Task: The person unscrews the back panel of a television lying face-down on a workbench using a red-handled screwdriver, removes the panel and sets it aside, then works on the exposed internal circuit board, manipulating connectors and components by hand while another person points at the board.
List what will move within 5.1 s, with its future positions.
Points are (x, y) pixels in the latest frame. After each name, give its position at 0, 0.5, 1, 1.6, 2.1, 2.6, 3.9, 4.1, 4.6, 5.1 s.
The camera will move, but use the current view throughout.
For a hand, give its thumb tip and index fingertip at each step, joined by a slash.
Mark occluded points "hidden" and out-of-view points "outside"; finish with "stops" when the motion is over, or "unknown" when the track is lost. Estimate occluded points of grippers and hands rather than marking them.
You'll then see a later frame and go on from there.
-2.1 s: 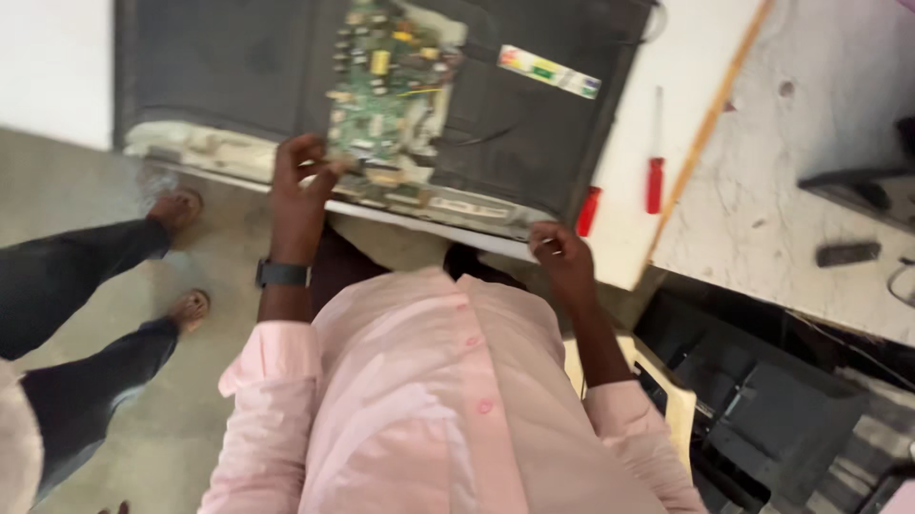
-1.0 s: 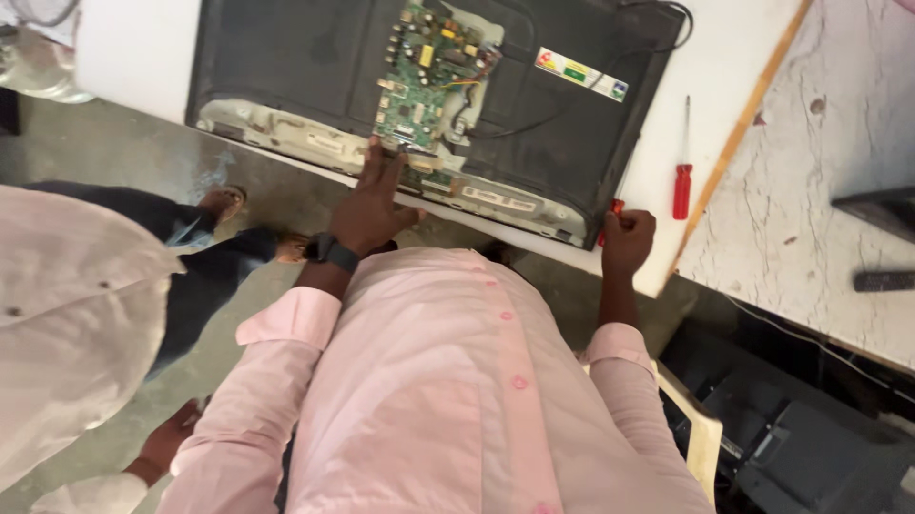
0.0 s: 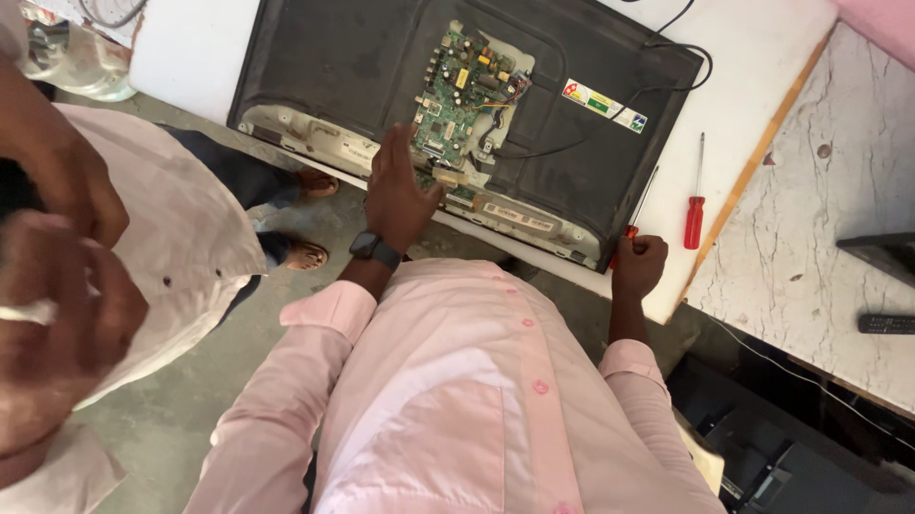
red-handled screwdriver: (632, 230) (690, 217) (553, 198) (558, 201) (573, 208) (590, 218) (665, 252) (650, 253) stops
left hand: (441, 184)/(407, 125) (407, 134)/(398, 117) (405, 136)/(398, 122) (423, 139)/(401, 111) (415, 131)/(389, 110) (413, 132)/(394, 105) (481, 147)/(491, 137) (462, 149)/(470, 120) (473, 170)/(469, 143) (463, 161)/(449, 156)
right hand: (626, 236)/(636, 242) (679, 259)/(692, 257) (581, 213)/(589, 197) (585, 213)/(590, 197) (594, 221)/(599, 208) (605, 232)/(609, 221) (647, 276)/(667, 272) (614, 239)/(632, 229) (487, 163)/(498, 150) (501, 151)/(508, 148)

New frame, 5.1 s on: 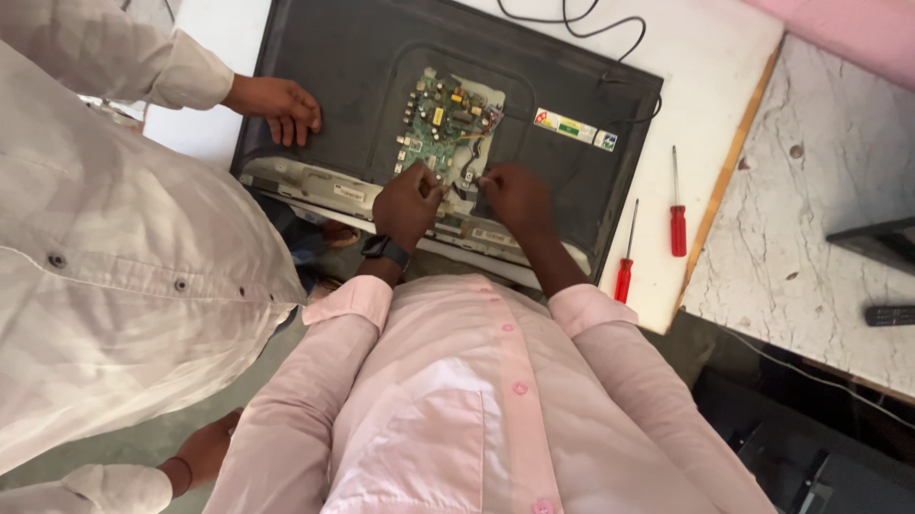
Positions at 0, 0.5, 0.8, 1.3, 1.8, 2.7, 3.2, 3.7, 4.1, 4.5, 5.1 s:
black power cord: (640, 84) (642, 75) (637, 74) (635, 73) (639, 75) (644, 75) (644, 74) (644, 76) (644, 78) (612, 82) (644, 76)
left hand: (446, 191)/(433, 188) (396, 230)/(391, 249) (382, 242)/(378, 257) (378, 245)/(373, 263) (464, 137)/(452, 95) (457, 151)/(421, 92) (446, 173)/(462, 189) (456, 144)/(414, 90) (456, 145)/(415, 93) (456, 145)/(417, 93) (463, 179)/(459, 159)
right hand: (482, 180)/(489, 177) (470, 103)/(475, 105) (469, 105)/(475, 105) (469, 110)/(478, 107) (465, 106)/(473, 107) (468, 110)/(477, 110) (469, 108)/(479, 108) (473, 108)/(482, 106) (505, 141)/(506, 137) (495, 197)/(501, 190) (609, 263)/(639, 259)

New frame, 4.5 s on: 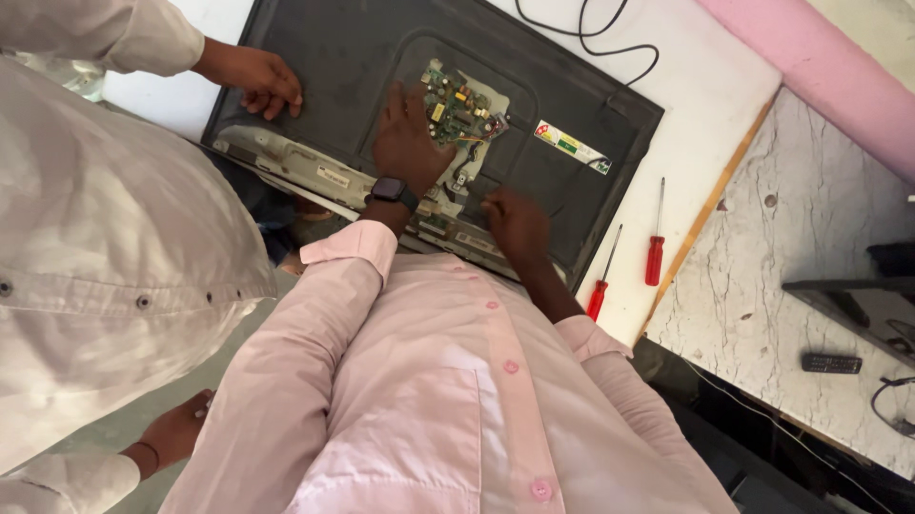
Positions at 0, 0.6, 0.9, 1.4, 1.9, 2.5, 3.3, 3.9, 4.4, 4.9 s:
red-handled screwdriver: (600, 283) (606, 284) (635, 289) (429, 248) (391, 225) (378, 226) (314, 219) (263, 288) (328, 243) (319, 255)
black power cord: (618, 109) (647, 106) stops
left hand: (453, 146)/(420, 86) (456, 184)/(455, 163) (452, 216)/(446, 218) (482, 206)/(491, 227) (484, 198)/(496, 215) (484, 194)/(493, 211) (406, 127)/(414, 134) (480, 187)/(483, 178) (480, 186)/(474, 162) (487, 185)/(480, 162)
right hand: (484, 205)/(491, 198) (584, 283)/(613, 284) (622, 297)/(634, 295) (511, 247)/(516, 238) (504, 246)/(501, 238) (501, 243)/(499, 236) (478, 173)/(476, 157) (466, 195)/(447, 179) (467, 180)/(470, 168) (460, 184)/(468, 167)

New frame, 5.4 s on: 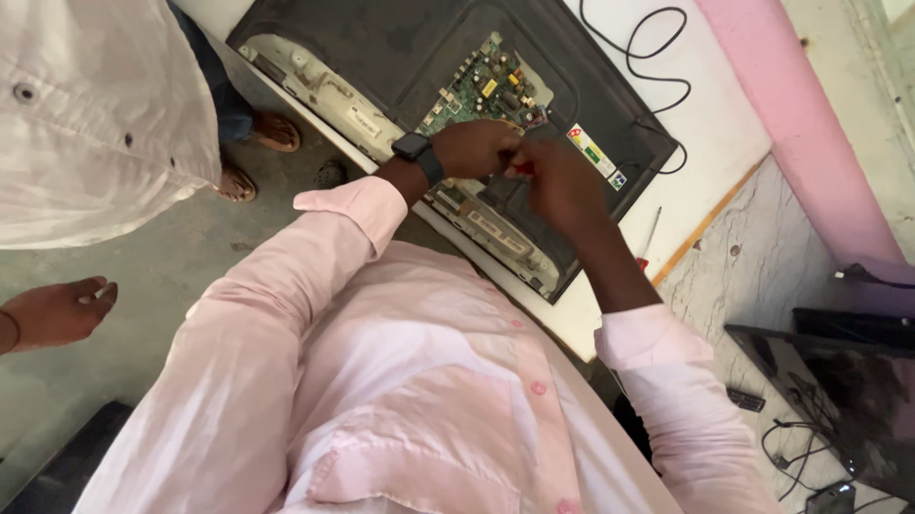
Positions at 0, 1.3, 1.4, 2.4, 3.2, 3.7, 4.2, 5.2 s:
red-handled screwdriver: (520, 167) (512, 154) (513, 152) (513, 157) (509, 153) (516, 158) (514, 162) (518, 151)
left hand: (512, 175)/(524, 163) (513, 169)/(525, 160) (513, 169)/(529, 159) (504, 170)/(522, 159) (506, 170)/(514, 167) (508, 174)/(517, 160) (522, 176)/(529, 153) (511, 177)/(532, 137)
right hand: (534, 176)/(518, 159) (519, 159)/(526, 153) (521, 158)/(528, 154) (514, 162)/(524, 154) (507, 150)/(522, 137) (513, 168)/(512, 154) (510, 161)/(516, 146) (520, 147)/(521, 137)

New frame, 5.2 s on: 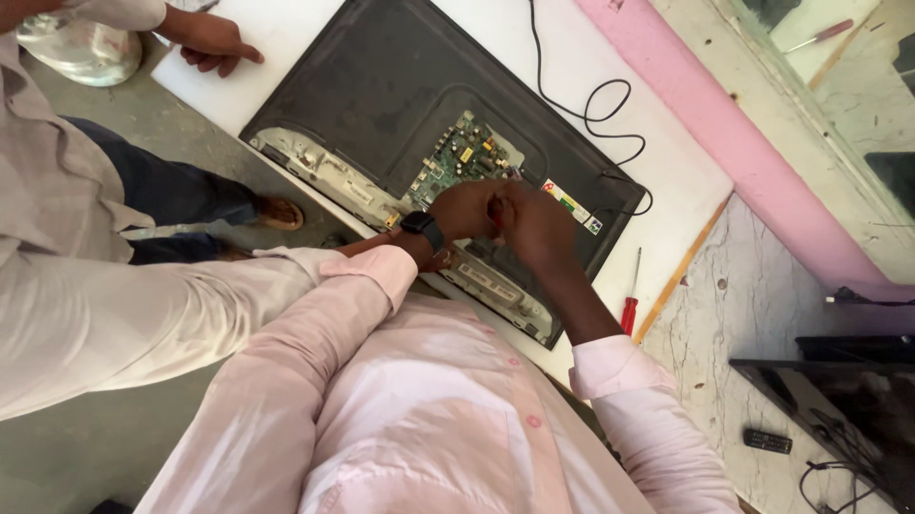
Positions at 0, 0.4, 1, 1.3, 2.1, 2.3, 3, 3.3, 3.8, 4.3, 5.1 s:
red-handled screwdriver: (496, 208) (504, 208) (497, 210) (494, 211) (497, 216) (482, 216) (488, 210) (500, 209) (579, 297) (602, 288) (602, 288)
small metal cable clamp: hidden hidden hidden hidden hidden hidden hidden hidden (491, 190) (497, 201) (437, 210)
left hand: (495, 233)/(509, 197) (512, 227)/(525, 198) (500, 223)/(515, 198) (480, 218)/(496, 203) (482, 202)/(489, 201) (480, 212)/(491, 200) (474, 210)/(478, 200) (469, 221)/(481, 203) (488, 195)/(492, 182) (492, 199)/(496, 183) (450, 193)/(446, 180)
right hand: (497, 205)/(498, 197) (498, 210)/(502, 190) (492, 216)/(500, 199) (492, 218)/(504, 194) (500, 220)/(502, 191) (485, 231)/(501, 203) (486, 237)/(498, 227) (508, 250)/(510, 251) (569, 332)/(561, 331) (582, 316)/(594, 308) (490, 234)/(494, 233)

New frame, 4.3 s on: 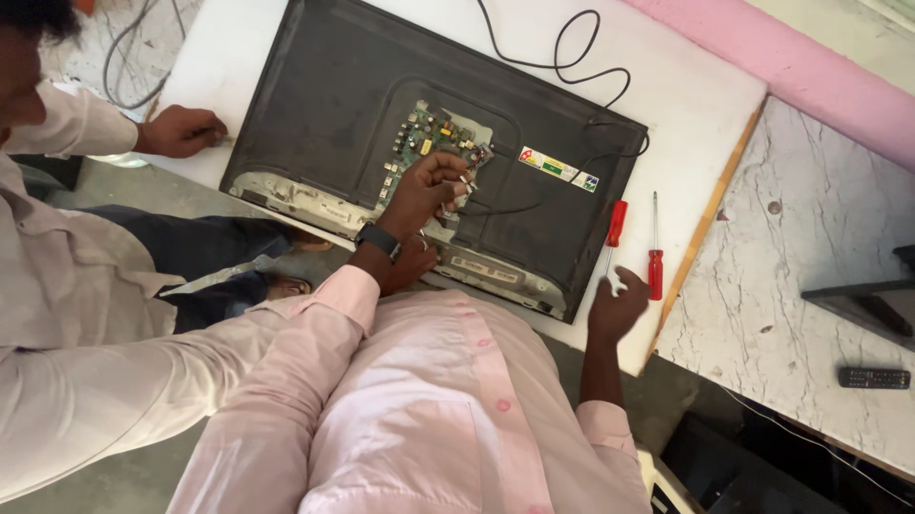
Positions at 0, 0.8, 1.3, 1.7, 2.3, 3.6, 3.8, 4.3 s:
black power cord: (632, 126) (627, 125) (643, 120) (595, 108) (636, 125) (632, 106) (632, 106) (621, 111)
small metal cable clamp: (466, 186) (399, 213) (383, 213) (391, 223) (408, 212) (489, 196) (540, 223) (580, 221)
left hand: (459, 186)/(461, 168) (406, 194)/(402, 181) (372, 199)/(369, 192) (379, 219)/(379, 210) (395, 203)/(395, 193) (483, 193)/(476, 176) (541, 236)/(554, 204) (452, 236)/(456, 224)
right hand: (602, 279)/(613, 268) (473, 220)/(477, 218) (501, 206)/(506, 206) (454, 211)/(469, 218) (528, 210)/(538, 219) (641, 208)/(632, 203) (564, 217)/(545, 204) (634, 131)/(645, 114)

